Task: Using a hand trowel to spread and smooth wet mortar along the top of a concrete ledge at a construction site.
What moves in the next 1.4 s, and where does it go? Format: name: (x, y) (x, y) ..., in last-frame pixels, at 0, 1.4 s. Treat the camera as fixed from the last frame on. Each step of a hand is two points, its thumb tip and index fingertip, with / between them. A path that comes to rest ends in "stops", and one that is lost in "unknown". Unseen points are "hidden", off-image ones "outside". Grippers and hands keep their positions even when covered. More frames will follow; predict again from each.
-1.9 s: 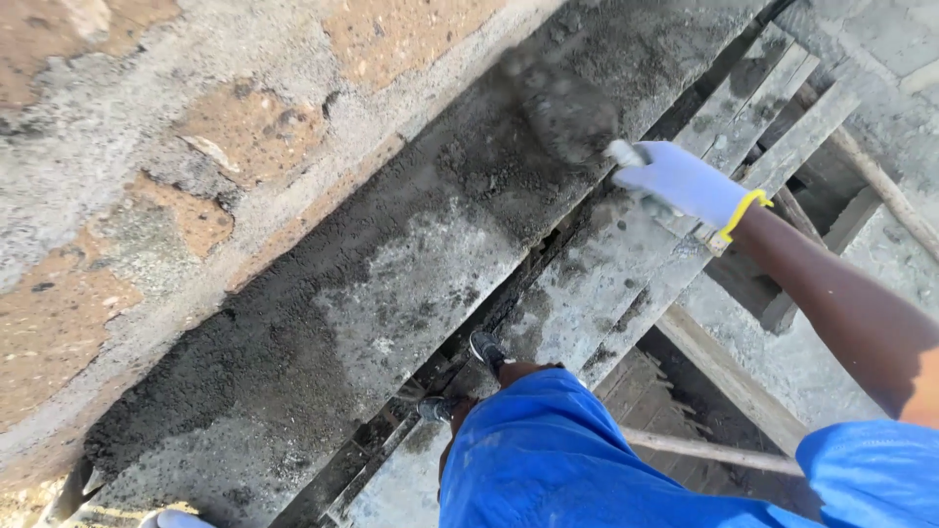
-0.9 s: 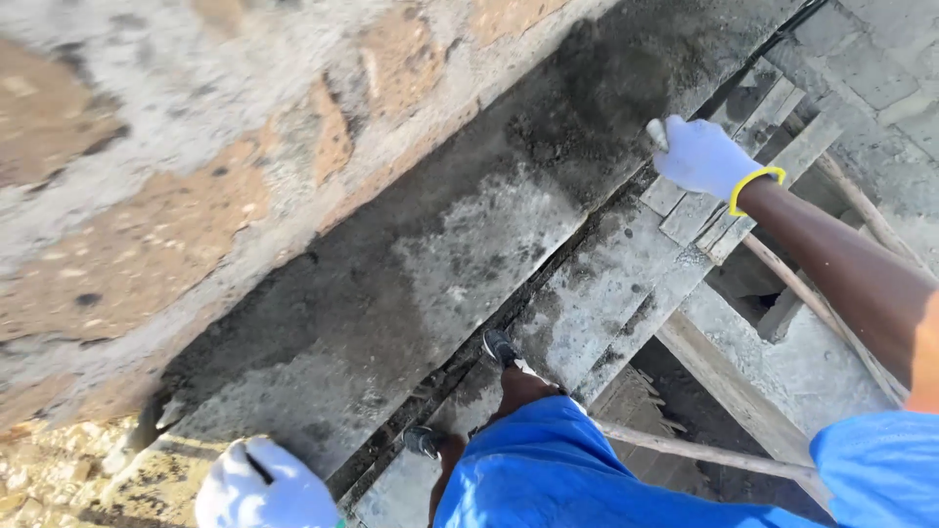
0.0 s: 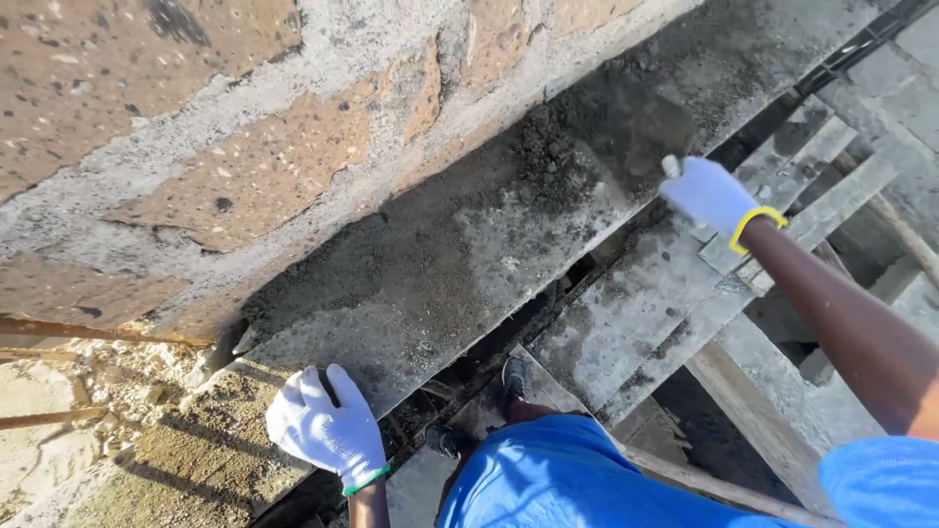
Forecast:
metal hand trowel with a pale handle: (651, 135) (504, 227)
right hand: (674, 188)/(673, 205) (516, 300)/(534, 301)

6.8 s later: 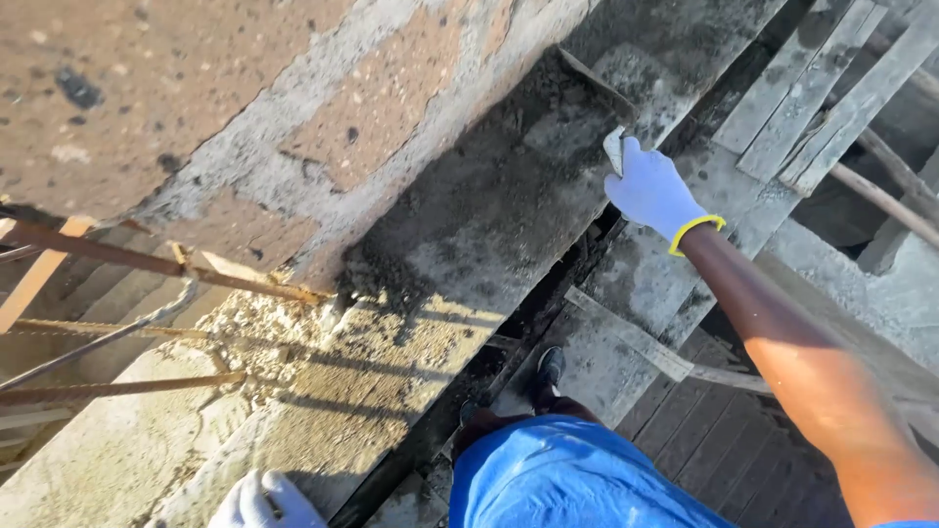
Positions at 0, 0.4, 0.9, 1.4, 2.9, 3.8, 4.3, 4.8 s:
metal hand trowel with a pale handle: (605, 95) (535, 163) (456, 239) (402, 298) (446, 244) (443, 231) (414, 243) (425, 243)
left hand: (263, 469)/(257, 472) (274, 463)/(272, 463) (280, 472)/(269, 472) (283, 478)/(270, 476) (267, 479)/(263, 477) (264, 488)/(259, 487) (265, 486)/(258, 483) (264, 479)/(258, 476)
right hand: (614, 176)/(622, 166) (539, 252)/(549, 239) (470, 342)/(485, 317) (442, 403)/(452, 386) (519, 286)/(536, 285) (514, 222)/(506, 191) (471, 209)/(493, 191) (479, 215)/(493, 184)

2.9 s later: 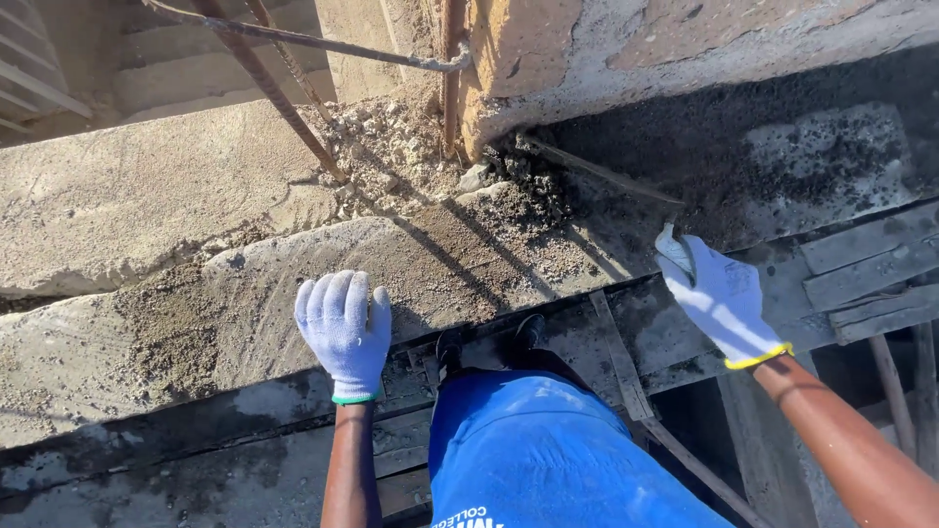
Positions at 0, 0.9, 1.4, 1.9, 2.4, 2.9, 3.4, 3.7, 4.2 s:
metal hand trowel with a pale handle: (619, 182) (610, 169) (580, 163) (580, 169) (586, 215) (584, 168) (597, 184) (590, 176) (630, 232)
right hand: (663, 259)/(678, 269) (695, 201)/(701, 169) (669, 164)/(697, 161) (661, 175)/(690, 155) (653, 235)/(665, 235) (647, 180)/(690, 195) (670, 193)/(709, 189) (651, 186)/(693, 204) (720, 254)/(720, 244)

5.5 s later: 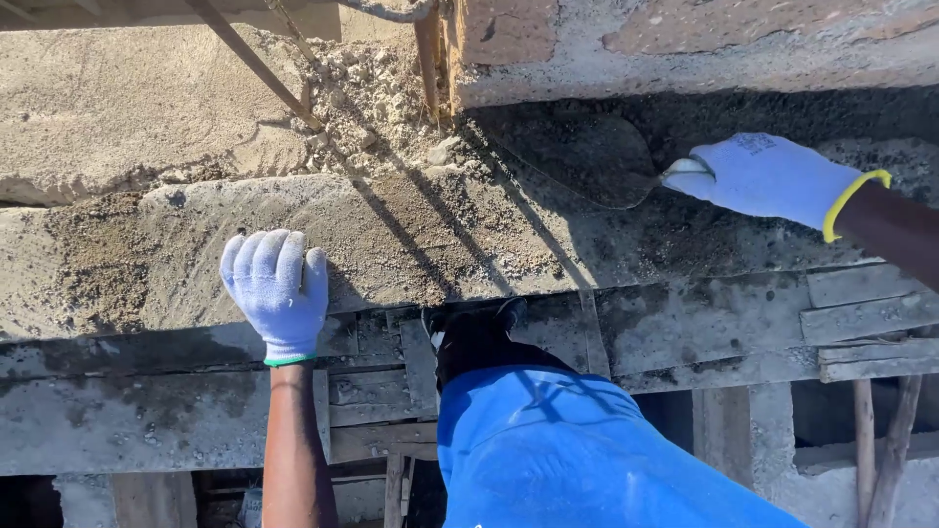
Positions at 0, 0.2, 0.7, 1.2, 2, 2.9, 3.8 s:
metal hand trowel with a pale handle: (599, 161) (603, 172) (564, 154) (634, 143) (650, 159) (654, 141) (799, 145)
left hand: (314, 247)/(305, 242) (312, 250)/(303, 243) (541, 203)/(510, 148) (624, 195)/(584, 144) (641, 213)/(602, 160) (639, 181)/(597, 146) (789, 222)/(761, 172)
right hand: (668, 182)/(696, 192) (677, 197)/(713, 204) (626, 167)/(670, 183) (696, 149)/(743, 161) (715, 174)/(746, 191) (719, 122)/(764, 161) (889, 169)/(916, 149)

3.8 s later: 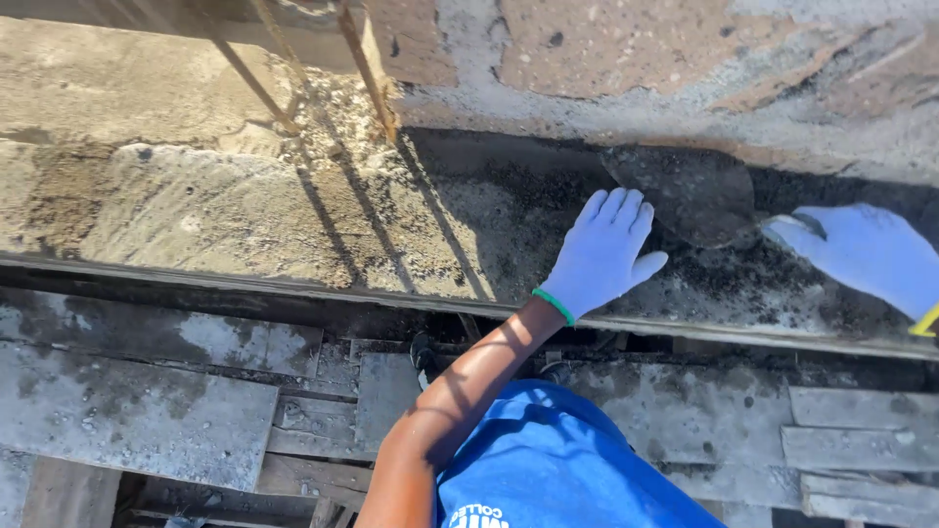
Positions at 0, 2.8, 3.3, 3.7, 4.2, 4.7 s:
metal hand trowel with a pale handle: (698, 198) hidden hidden hidden (646, 175) (773, 195)
left hand: (668, 253)/(647, 207) (554, 226)/(524, 191) (598, 202)/(553, 161) (636, 216)/(565, 184) (679, 225)/(619, 189) (807, 267)/(765, 210)

